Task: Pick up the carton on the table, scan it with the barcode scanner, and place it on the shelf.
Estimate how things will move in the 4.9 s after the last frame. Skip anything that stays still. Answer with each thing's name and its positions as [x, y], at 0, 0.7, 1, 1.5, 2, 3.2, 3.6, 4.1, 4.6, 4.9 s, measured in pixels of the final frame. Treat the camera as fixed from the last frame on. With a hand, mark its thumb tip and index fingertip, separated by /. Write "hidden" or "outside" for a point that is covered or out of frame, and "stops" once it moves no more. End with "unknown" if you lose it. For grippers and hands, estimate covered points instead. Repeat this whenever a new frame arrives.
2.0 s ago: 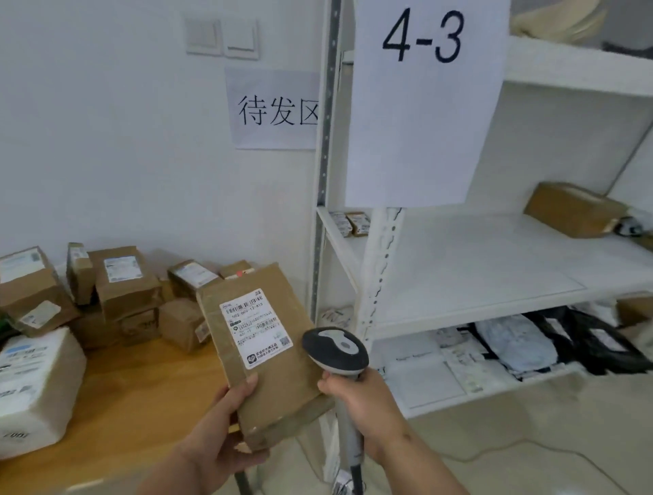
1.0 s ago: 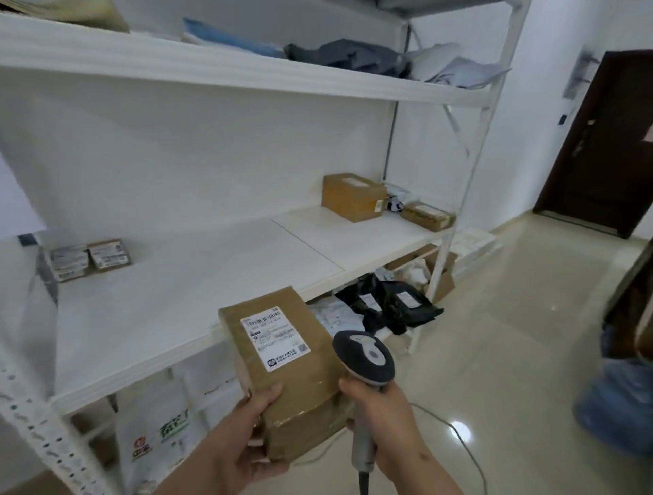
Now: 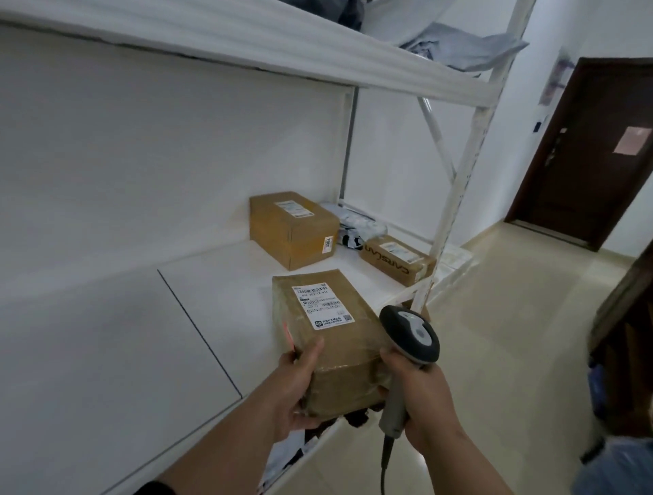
handheld barcode scanner: [406, 355] [416, 265] [413, 254] [402, 252] [406, 253] [423, 250] [387, 279] [216, 478] hidden hidden
large taped carton with red side mark: [331, 342] [349, 291] [349, 291] [350, 297] [352, 299] [354, 279] [357, 266] [357, 266] hidden hidden
large carton with yellow tape: [294, 229] [294, 229] [294, 229] [294, 225] [307, 222] [305, 220] [305, 220] [305, 220] hidden hidden
left hand: [320, 336]/[310, 353] [371, 261]/[362, 272] [333, 245]/[308, 257] [297, 221]/[282, 212] [311, 223]/[301, 212] [326, 261]/[303, 264] [295, 293]/[273, 297] outside unknown
right hand: [380, 347]/[395, 336] [403, 258]/[407, 260] [398, 254]/[405, 249] [387, 252]/[388, 255] [391, 254]/[393, 253] [413, 256]/[418, 253] [376, 285]/[375, 283] outside unknown

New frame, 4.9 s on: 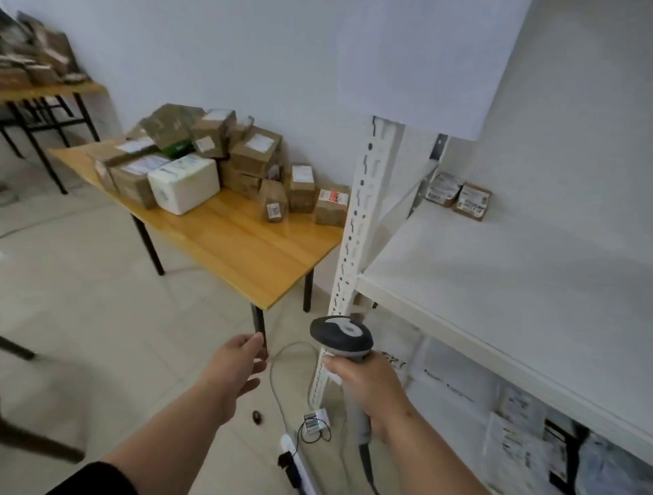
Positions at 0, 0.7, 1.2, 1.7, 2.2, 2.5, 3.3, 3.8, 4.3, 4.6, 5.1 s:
handheld barcode scanner: [346, 355] [289, 278] [300, 267] [301, 280] [301, 295] [299, 317] [295, 229] [277, 189] [269, 196] stops
small carton with 3013 sticker: [272, 200] [272, 200] [272, 200] [272, 200] [272, 200] [272, 200] [272, 200] [269, 197] [255, 211] [248, 217] [255, 211]
left hand: [260, 334]/[265, 342] [247, 260]/[249, 266] [281, 245]/[281, 252] [293, 254]/[293, 261] [293, 284]/[293, 294] [285, 329]/[288, 334] [267, 220]/[266, 226] [259, 188]/[252, 195] [256, 190]/[248, 208] [245, 205]/[241, 211] [244, 203]/[248, 200]
right hand: [327, 360]/[328, 361] [275, 279]/[278, 284] [288, 262]/[289, 269] [289, 276]/[291, 279] [290, 289]/[287, 296] [288, 308]/[286, 318] [286, 223]/[291, 224] [266, 184]/[272, 188] [257, 193]/[261, 193] [258, 194]/[261, 200] [252, 197]/[256, 214]

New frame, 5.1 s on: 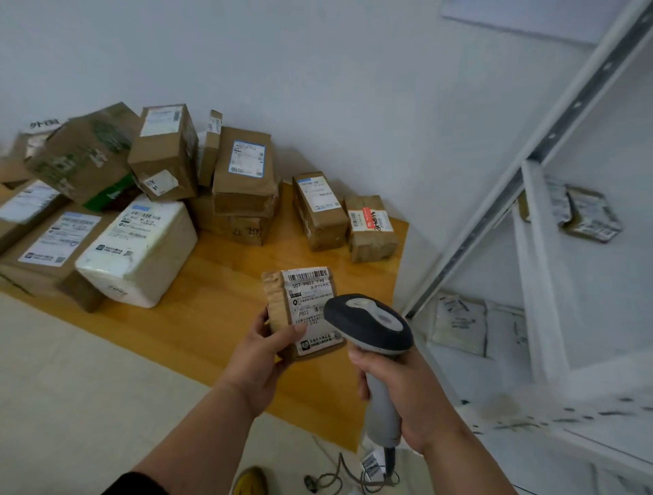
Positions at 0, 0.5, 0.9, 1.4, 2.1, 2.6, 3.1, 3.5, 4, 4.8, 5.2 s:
handheld barcode scanner: [372, 347] [431, 412] [442, 417] [441, 405] [473, 418] outside outside outside outside outside outside
small carton with 3013 sticker: [303, 311] [320, 324] [327, 325] [330, 322] [343, 333] [368, 367] [410, 410] [458, 490] outside outside outside
left hand: [307, 333]/[294, 304] [330, 364]/[312, 318] [338, 366]/[319, 318] [342, 363]/[324, 317] [360, 379]/[335, 327] [396, 446]/[360, 372] outside/[416, 437] outside outside outside outside
right hand: [349, 353]/[356, 374] [398, 428]/[405, 440] [409, 432]/[417, 452] [400, 419]/[420, 442] [436, 431]/[449, 455] outside outside outside outside outside outside

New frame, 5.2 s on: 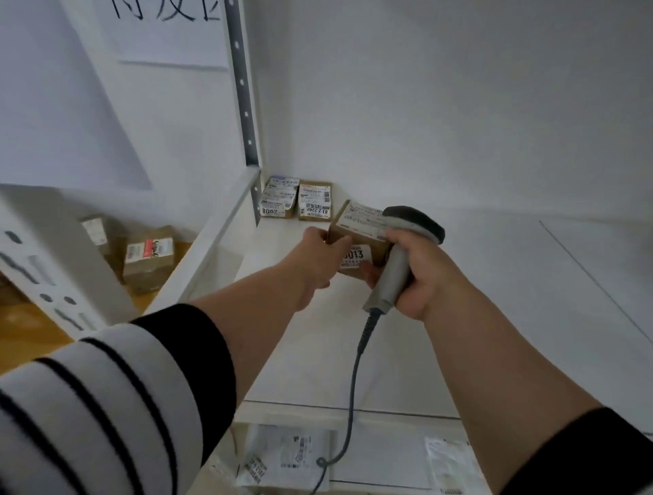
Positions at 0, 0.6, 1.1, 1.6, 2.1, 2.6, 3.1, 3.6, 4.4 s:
handheld barcode scanner: [405, 243] [388, 202] [384, 192] [406, 216] [371, 364] outside outside [26, 289] [149, 254]
small carton with 3013 sticker: [361, 238] [357, 204] [353, 195] stops
left hand: [347, 237]/[334, 237] [355, 222]/[342, 209] [354, 219]/[340, 199] [359, 244]/[342, 222] [295, 389]/[290, 353] outside outside outside [112, 269]/[120, 271]
right hand: [378, 234]/[372, 240] [369, 199]/[364, 204] [367, 189]/[365, 195] [383, 211]/[386, 221] [322, 359]/[332, 361] outside outside outside/[11, 302] [131, 257]/[145, 258]

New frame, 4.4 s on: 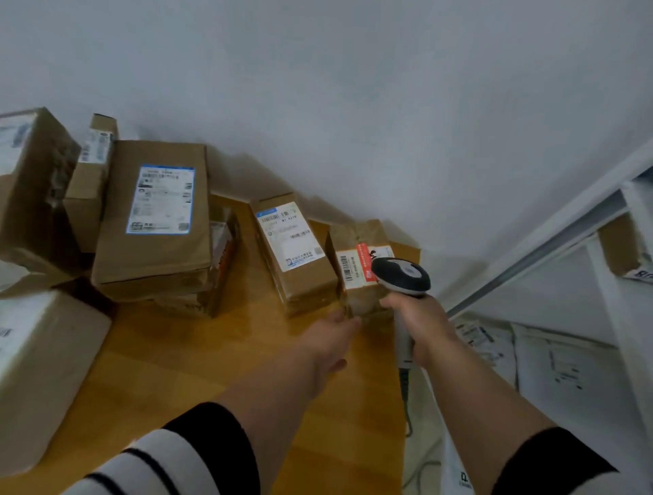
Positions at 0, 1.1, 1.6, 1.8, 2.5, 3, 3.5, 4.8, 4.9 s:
handheld barcode scanner: [402, 294] outside hidden hidden hidden hidden hidden hidden hidden
small carton with red and white label: [362, 267] [306, 400] outside outside outside outside hidden hidden hidden
left hand: [359, 316]/[349, 305] [266, 444]/[225, 353] outside/[69, 478] outside outside outside unknown
right hand: [379, 297]/[387, 293] outside unknown

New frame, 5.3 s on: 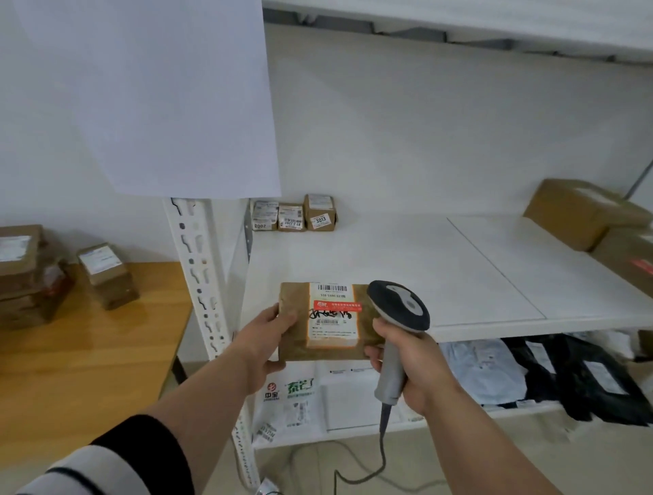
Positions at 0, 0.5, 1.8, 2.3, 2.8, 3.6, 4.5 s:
handheld barcode scanner: [397, 326] [391, 266] [385, 203] [392, 210] [363, 292] [138, 357] [88, 272]
small carton with red and white label: [329, 320] [340, 267] [361, 210] [361, 211] [361, 211] [361, 211] hidden
left hand: [294, 312]/[294, 305] [311, 271]/[307, 268] [350, 225]/[337, 211] [346, 239]/[338, 227] [315, 293]/[312, 284] [77, 379]/[87, 377] outside/[1, 319]
right hand: [369, 325]/[371, 323] [370, 265]/[371, 267] [373, 200]/[372, 203] [377, 210]/[376, 212] [343, 293]/[343, 297] [103, 375]/[117, 382] [74, 289]/[75, 289]

